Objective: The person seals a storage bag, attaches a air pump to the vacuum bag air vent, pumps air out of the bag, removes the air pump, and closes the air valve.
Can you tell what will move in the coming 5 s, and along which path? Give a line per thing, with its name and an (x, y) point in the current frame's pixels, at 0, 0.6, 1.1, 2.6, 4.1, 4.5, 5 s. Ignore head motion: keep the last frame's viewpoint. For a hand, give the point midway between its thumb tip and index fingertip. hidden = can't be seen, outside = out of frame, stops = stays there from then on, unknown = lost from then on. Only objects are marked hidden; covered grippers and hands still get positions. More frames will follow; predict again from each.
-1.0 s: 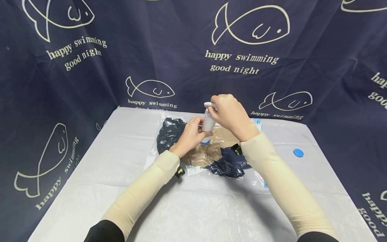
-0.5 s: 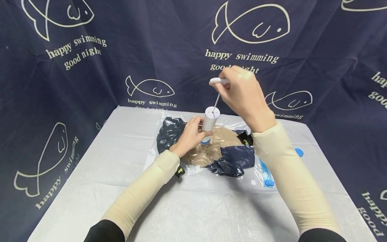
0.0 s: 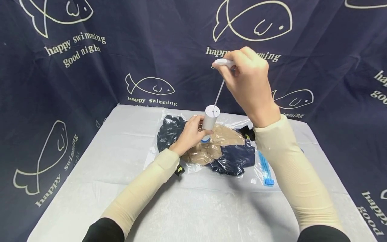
right hand: (223, 61) (215, 101) (213, 108) (221, 82) (216, 107) (219, 90) (222, 69)

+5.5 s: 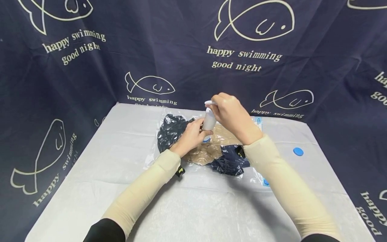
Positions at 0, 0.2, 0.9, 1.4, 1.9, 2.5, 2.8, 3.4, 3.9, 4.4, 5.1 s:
right hand: (215, 105) (214, 107) (216, 107) (217, 108) (219, 108) (219, 88) (222, 71) (221, 83) (212, 105) (213, 107) (217, 103)

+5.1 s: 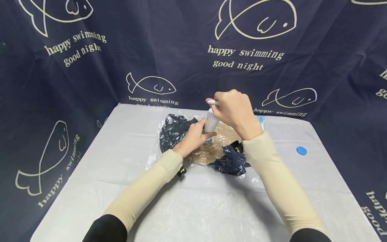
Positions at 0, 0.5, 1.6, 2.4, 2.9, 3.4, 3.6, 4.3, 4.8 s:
right hand: (218, 103) (223, 83) (212, 106) (215, 105) (211, 108) (215, 91) (216, 82) (215, 98) (216, 103)

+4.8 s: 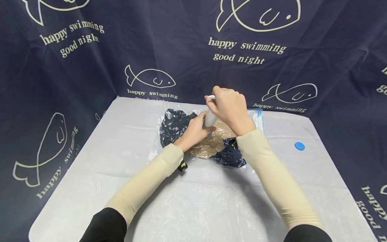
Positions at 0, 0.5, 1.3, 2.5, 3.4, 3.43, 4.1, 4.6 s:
left hand: (216, 120) (201, 127) (188, 145) (187, 145) (210, 120) stops
right hand: (216, 98) (215, 93) (216, 111) (215, 111) (218, 110) stops

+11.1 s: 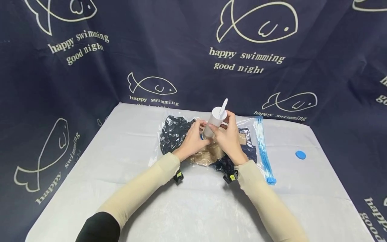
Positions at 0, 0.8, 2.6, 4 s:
white hand air pump: (215, 122) (215, 124) hidden (285, 134)
left hand: (212, 132) (189, 146) (187, 150) (188, 150)

